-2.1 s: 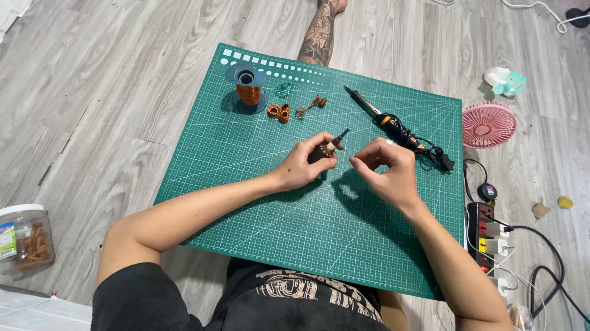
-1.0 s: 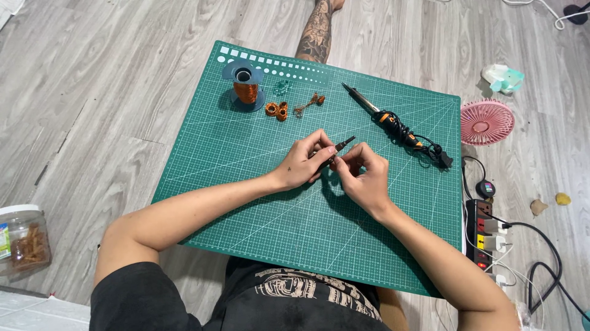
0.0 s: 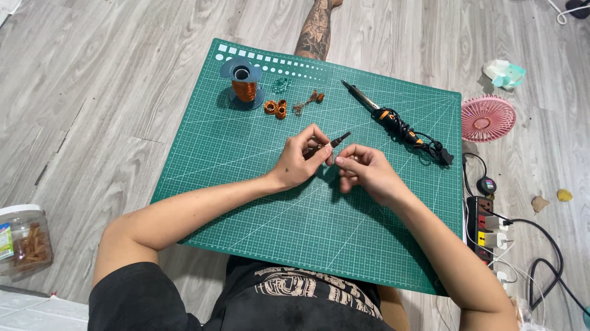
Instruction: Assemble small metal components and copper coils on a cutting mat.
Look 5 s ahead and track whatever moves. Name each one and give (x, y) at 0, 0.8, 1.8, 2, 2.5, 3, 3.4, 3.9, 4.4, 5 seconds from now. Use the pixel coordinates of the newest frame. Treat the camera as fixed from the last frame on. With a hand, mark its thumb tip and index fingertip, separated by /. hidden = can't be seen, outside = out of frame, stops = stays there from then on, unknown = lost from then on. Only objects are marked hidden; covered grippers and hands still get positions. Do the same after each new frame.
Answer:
motor armature with copper windings: (319, 149) (321, 168) (324, 172) (327, 173) (322, 159) (327, 172) (320, 154) (326, 177) (323, 169) (318, 156)
left hand: (330, 149)/(326, 148) (337, 173)/(330, 156) (336, 177)/(333, 166) (335, 181)/(332, 163) (334, 160)/(327, 150) (335, 182)/(341, 164) (333, 155)/(326, 146) (335, 185)/(340, 166) (334, 171)/(330, 164) (331, 158)/(327, 149)
right hand: (339, 159)/(338, 163) (346, 170)/(345, 161) (346, 171)/(347, 169) (348, 168)/(347, 159) (346, 172)/(343, 166) (347, 164)/(346, 160) (339, 169)/(339, 163) (351, 161)/(349, 154) (348, 167)/(343, 164) (338, 167)/(336, 159)

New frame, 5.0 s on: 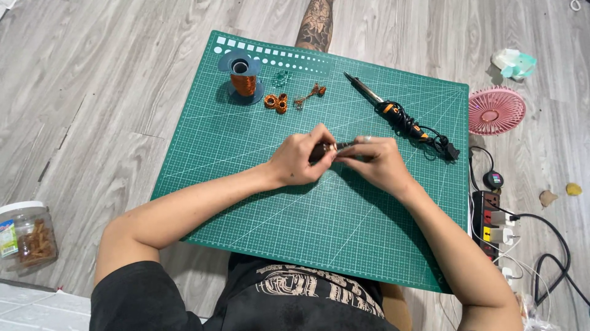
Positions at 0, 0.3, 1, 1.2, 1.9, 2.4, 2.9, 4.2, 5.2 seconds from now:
motor armature with copper windings: (321, 151) (325, 156) (320, 152) (320, 149) (325, 162) (328, 162) (325, 164) (318, 147) (330, 162)
left hand: (333, 153)/(329, 143) (337, 157)/(330, 148) (333, 154)/(329, 145) (333, 150)/(328, 144) (335, 163)/(332, 153) (338, 167)/(333, 155) (336, 171)/(336, 160) (335, 147)/(329, 142) (341, 165)/(335, 156)
right hand: (340, 162)/(339, 154) (349, 162)/(343, 159) (341, 158)/(340, 151) (341, 161)/(339, 156) (346, 161)/(341, 156) (348, 153)/(351, 147) (348, 153)/(345, 153) (344, 152)/(342, 148) (348, 152)/(346, 146)

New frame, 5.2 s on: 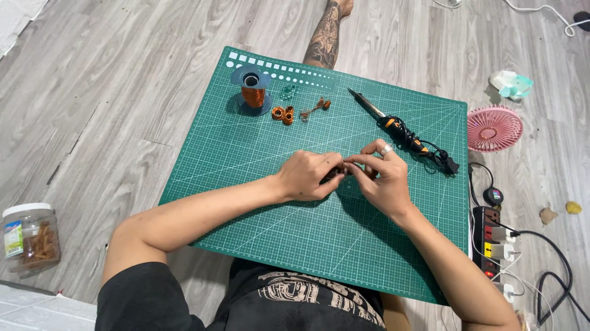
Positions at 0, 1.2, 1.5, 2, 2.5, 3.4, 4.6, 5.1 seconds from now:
motor armature with copper windings: (332, 173) (328, 159) (323, 152) (320, 143) (325, 152) (321, 161) (326, 180) (324, 168)
left hand: (342, 177)/(336, 167) (340, 167)/(347, 148) (337, 162)/(342, 145) (333, 151)/(335, 135) (342, 160)/(342, 141) (337, 163)/(337, 157) (339, 191)/(338, 184) (337, 173)/(340, 169)
right hand: (349, 164)/(348, 158) (350, 159)/(350, 156) (354, 156)/(352, 153) (360, 148)/(354, 147) (347, 164)/(345, 159) (348, 163)/(348, 155) (349, 173)/(345, 168) (349, 165)/(351, 160)

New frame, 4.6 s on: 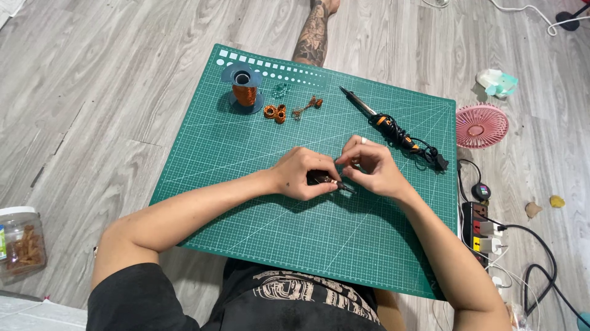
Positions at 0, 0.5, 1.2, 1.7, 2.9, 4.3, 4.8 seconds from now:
motor armature with copper windings: (321, 177) (319, 166) (321, 155) (319, 155) (327, 157) (332, 163) (331, 164)
left hand: (334, 188)/(333, 182) (332, 170)/(335, 166) (332, 158)/(338, 153) (332, 159)/(336, 157) (341, 174)/(340, 152) (337, 179)/(347, 148) (337, 180)/(343, 155)
right hand: (344, 171)/(340, 165) (344, 162)/(345, 158) (351, 157)/(351, 149) (360, 151)/(364, 145) (351, 158)/(348, 159) (345, 167)/(349, 158) (345, 168)/(348, 159)

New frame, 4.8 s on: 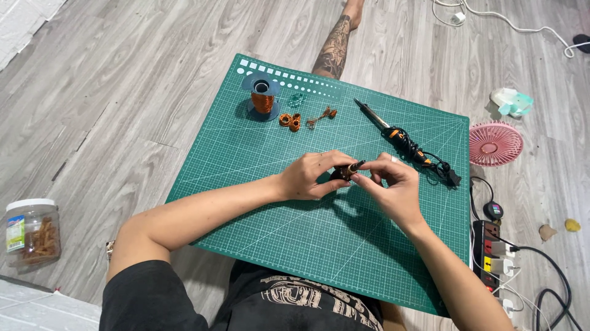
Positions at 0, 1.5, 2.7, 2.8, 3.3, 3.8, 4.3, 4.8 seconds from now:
motor armature with copper windings: (342, 173) (337, 176) (330, 148) (325, 144) (317, 134) stops
left hand: (348, 188)/(354, 164) (345, 187)/(345, 171) (343, 157)/(334, 143) (334, 145)/(326, 132) (319, 128)/(313, 121) (320, 128)/(311, 121) (313, 122)/(306, 121) (316, 123)/(312, 120)
right hand: (356, 178)/(359, 168) (351, 183)/(350, 176) (405, 138)/(391, 152) (394, 145)/(393, 167) (362, 173)/(363, 167) (386, 158)/(390, 156) (357, 176)/(358, 177) (384, 166)/(385, 164)

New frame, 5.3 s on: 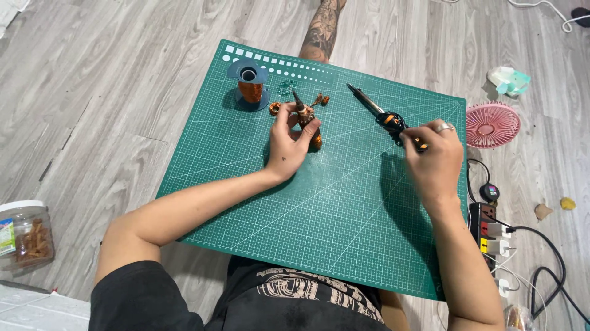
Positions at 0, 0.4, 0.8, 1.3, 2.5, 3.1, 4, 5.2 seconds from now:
motor armature with copper windings: (309, 126) (308, 124) (309, 123) (323, 140) (331, 160) (334, 170) (333, 164) (328, 159)
left hand: (318, 121)/(308, 111) (321, 123)/(310, 111) (323, 123)/(315, 116) (338, 149)/(334, 133) (339, 167)/(344, 151) (337, 178)/(348, 160) (334, 172)/(344, 151) (338, 167)/(341, 151)
right hand: (405, 135)/(408, 132) (441, 122)/(451, 141) (428, 122)/(439, 133) (359, 159)/(380, 123) (349, 166)/(348, 161) (357, 152)/(358, 147) (353, 156)/(355, 149) (353, 159)/(353, 153)

